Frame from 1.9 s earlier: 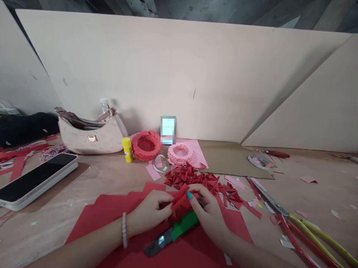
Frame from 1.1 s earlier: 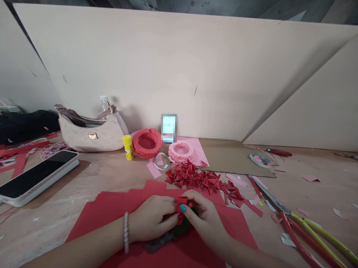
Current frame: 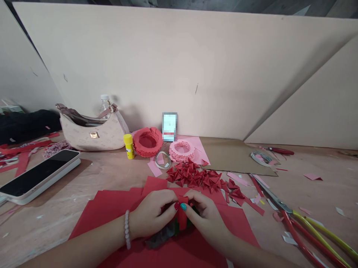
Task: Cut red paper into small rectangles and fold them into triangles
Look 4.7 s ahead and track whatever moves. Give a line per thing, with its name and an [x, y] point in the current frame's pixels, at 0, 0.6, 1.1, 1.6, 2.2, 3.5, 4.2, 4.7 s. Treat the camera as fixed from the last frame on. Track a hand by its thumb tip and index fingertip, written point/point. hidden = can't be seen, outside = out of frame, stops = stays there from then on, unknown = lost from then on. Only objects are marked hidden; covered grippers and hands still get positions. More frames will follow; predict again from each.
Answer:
small red paper rectangle: [182, 213] [182, 220] [186, 223] [188, 225] [186, 220] [182, 207] [185, 210] [183, 213]
left hand: [176, 204]/[174, 213] [177, 206]/[174, 216] [179, 208]/[175, 219] [180, 208]/[175, 219] [177, 203]/[173, 215] [172, 204]/[167, 217] [171, 202]/[165, 215] [172, 200]/[165, 212]
right hand: [183, 205]/[182, 208] [184, 209]/[184, 212] [186, 207]/[184, 215] [185, 204]/[179, 208] [184, 201]/[178, 203] [195, 217]/[197, 220] [202, 217]/[205, 218] [191, 209]/[182, 207]

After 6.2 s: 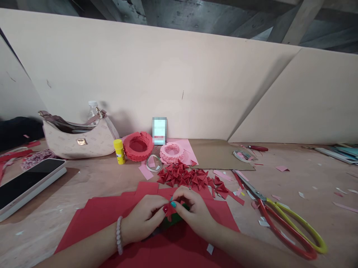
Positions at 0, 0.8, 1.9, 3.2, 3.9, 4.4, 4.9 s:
left hand: [167, 206]/[167, 222] [166, 203]/[165, 217] [165, 203]/[163, 217] [162, 212]/[166, 215] [161, 213]/[164, 215] [162, 210]/[165, 212] [165, 209]/[167, 215]
right hand: [174, 202]/[172, 204] [175, 199]/[175, 203] [178, 198]/[176, 204] [178, 216]/[176, 220] [181, 216]/[181, 218] [183, 208]/[181, 212] [176, 213]/[174, 213]

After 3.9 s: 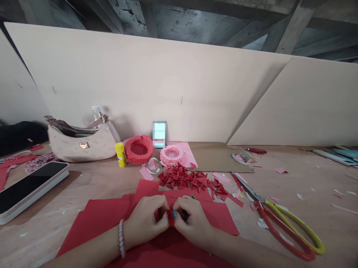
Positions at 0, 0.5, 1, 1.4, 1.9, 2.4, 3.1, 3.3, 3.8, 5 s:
small red paper rectangle: [171, 216] [173, 212] [169, 214] [169, 216] [168, 215] [169, 215] [168, 216] [169, 217] [167, 222] [169, 219]
left hand: [162, 215]/[164, 217] [162, 211]/[165, 214] [165, 210]/[167, 217] [164, 212]/[165, 220] [163, 212]/[165, 220] [162, 211]/[164, 218] [168, 207]/[163, 217] [165, 210]/[165, 218] [160, 216]/[162, 221] [167, 208]/[162, 219]
right hand: [181, 217]/[181, 219] [183, 209]/[180, 213] [175, 214]/[174, 214] [176, 212]/[169, 209] [178, 207]/[170, 205] [180, 211]/[173, 212] [181, 215]/[172, 211] [180, 212]/[173, 210] [181, 217]/[173, 219] [175, 212]/[170, 212]

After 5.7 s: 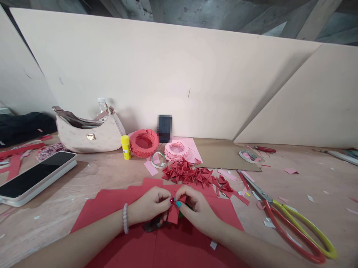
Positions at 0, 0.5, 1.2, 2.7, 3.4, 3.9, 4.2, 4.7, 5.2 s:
left hand: [173, 201]/[167, 212] [173, 207]/[169, 214] [171, 200]/[167, 211] [170, 211]/[166, 218] [166, 207]/[160, 218] [169, 208]/[168, 218] [174, 209]/[175, 198] [175, 212]/[176, 202] [168, 213]/[164, 224]
right hand: [178, 202]/[176, 203] [180, 203]/[175, 200] [180, 202]/[176, 202] [183, 206]/[180, 207] [180, 207]/[176, 206] [178, 209]/[172, 203] [178, 209]/[169, 205] [179, 212]/[170, 210] [178, 212]/[173, 214]

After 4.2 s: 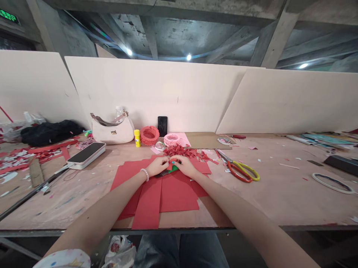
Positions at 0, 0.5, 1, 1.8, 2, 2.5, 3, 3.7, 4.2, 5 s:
left hand: [172, 164]/[172, 160] [172, 165]/[173, 163] [168, 164]/[167, 170] [168, 164]/[167, 169] stops
right hand: [174, 162]/[169, 160] [174, 163]/[169, 162] [174, 163]/[171, 164] [174, 162]/[171, 165] [174, 162]/[170, 162] [175, 160]/[171, 162] [176, 160]/[172, 153] [173, 162]/[170, 161] stops

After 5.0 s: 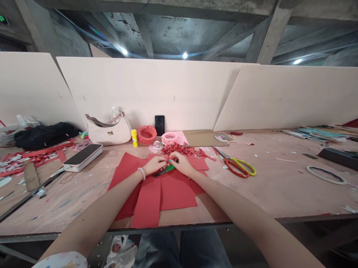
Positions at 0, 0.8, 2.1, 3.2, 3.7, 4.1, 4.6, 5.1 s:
left hand: [169, 164]/[170, 163] [167, 164]/[169, 167] [168, 161]/[169, 159] [168, 158]/[168, 161] stops

